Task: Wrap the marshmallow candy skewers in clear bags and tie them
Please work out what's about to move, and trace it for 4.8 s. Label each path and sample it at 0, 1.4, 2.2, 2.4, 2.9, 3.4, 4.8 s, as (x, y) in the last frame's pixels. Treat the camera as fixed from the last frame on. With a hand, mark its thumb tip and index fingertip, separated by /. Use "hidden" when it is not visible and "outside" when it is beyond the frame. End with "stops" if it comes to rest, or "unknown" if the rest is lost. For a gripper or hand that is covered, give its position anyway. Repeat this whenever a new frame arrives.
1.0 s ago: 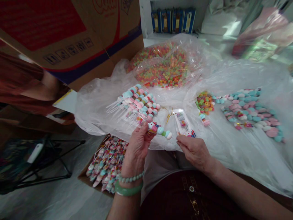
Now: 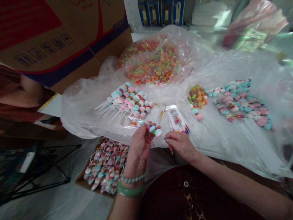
pastel marshmallow skewer with white bottom marshmallow: (149, 128) (149, 128) (154, 126) (149, 130) (148, 129) (153, 125) (163, 116)
clear printed candy bag: (134, 123) (139, 121) (149, 124) (145, 128) (147, 128) (152, 125) (164, 113)
left hand: (146, 122)/(150, 124) (143, 120)/(144, 119) (151, 124)/(156, 124) (140, 122)/(143, 121) (140, 122)/(146, 122) (164, 125)/(163, 129) (165, 130)/(164, 136)
right hand: (166, 141)/(166, 145) (166, 138)/(165, 141) (167, 132)/(165, 136) (166, 136)/(165, 140) (167, 135)/(164, 139) (169, 132)/(162, 132) (156, 118)/(161, 113)

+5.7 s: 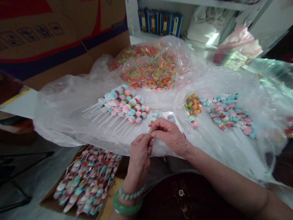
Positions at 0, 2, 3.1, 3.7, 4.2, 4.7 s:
pastel marshmallow skewer with white bottom marshmallow: (153, 122) (152, 151) (218, 115) stops
clear printed candy bag: (153, 120) (152, 152) (218, 115) stops
gold twist tie: (150, 131) (158, 126) hidden (224, 123) stops
clear printed candy bag: hidden hidden (173, 124) (180, 127) (168, 132) (103, 145)
right hand: (156, 130)/(155, 132) (161, 141)/(162, 142) (187, 129)/(186, 127) (191, 126)/(187, 125) (173, 130)/(173, 134) (120, 128)/(118, 127)

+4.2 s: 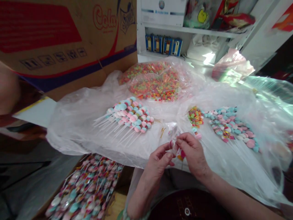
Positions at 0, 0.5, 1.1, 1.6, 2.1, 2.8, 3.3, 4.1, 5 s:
clear printed candy bag: (174, 142) (111, 153) (112, 153) (154, 140) (144, 142) (127, 145) (129, 146) (130, 144) (141, 140)
pastel marshmallow skewer with pink bottom marshmallow: hidden (141, 113) (137, 115) (166, 124) (174, 131) (151, 149) (152, 149) (151, 151) (152, 152)
left hand: (171, 151)/(172, 146) (119, 148)/(120, 151) (121, 152)/(121, 149) (158, 137)/(155, 141) (138, 136)/(139, 135) (120, 138)/(124, 139) (123, 140)/(125, 141) (130, 141)/(131, 141) (144, 140)/(148, 141)
right hand: (179, 140)/(178, 145) (128, 137)/(126, 136) (139, 130)/(140, 134) (169, 150)/(169, 155) (182, 152)/(184, 160) (178, 163)/(178, 170) (178, 163)/(178, 170) (178, 161)/(177, 166) (169, 167)/(170, 171)

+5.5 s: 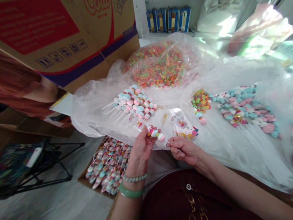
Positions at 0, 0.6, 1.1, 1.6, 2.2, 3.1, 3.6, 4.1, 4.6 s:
right hand: (169, 145)/(169, 146) (171, 141)/(172, 146) (168, 146)/(167, 149) (173, 140)/(172, 145) (170, 142)/(168, 146) (169, 143)/(169, 143) (167, 143)/(166, 145) (167, 145)/(166, 146) (169, 138)/(170, 139)

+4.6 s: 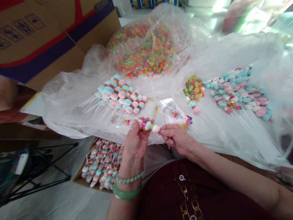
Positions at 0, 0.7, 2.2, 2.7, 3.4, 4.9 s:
clear printed candy bag: (128, 122) (128, 120) (126, 118) (132, 115) (127, 120) (126, 121)
right hand: (160, 132)/(161, 134) (158, 141)/(158, 144) (161, 132)/(160, 136) (157, 134)/(158, 139) (161, 135)/(161, 140) (158, 138)/(158, 138)

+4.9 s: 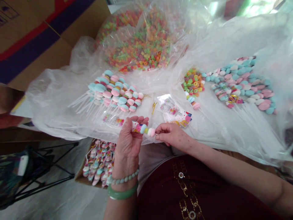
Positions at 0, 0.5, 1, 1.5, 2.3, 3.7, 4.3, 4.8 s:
clear printed candy bag: (121, 122) (123, 121) (126, 122) (125, 121) (123, 118) (133, 119) stops
pastel marshmallow skewer with pink bottom marshmallow: (141, 128) (142, 129) (144, 130) (140, 131) (141, 126) (142, 124) (141, 123) (136, 121)
left hand: (129, 116)/(136, 119) (132, 117)/(138, 118) (137, 118)/(140, 118) (135, 118)/(139, 119) (130, 113)/(133, 114) (140, 117)/(145, 119) (141, 119)/(144, 120) (143, 118)/(146, 120)
right hand: (156, 137)/(156, 137) (157, 139)/(158, 142) (157, 141)/(157, 141) (154, 146)/(152, 145) (158, 135)/(156, 139) (156, 132)/(155, 137) (162, 130)/(161, 134) (159, 131)/(159, 136)

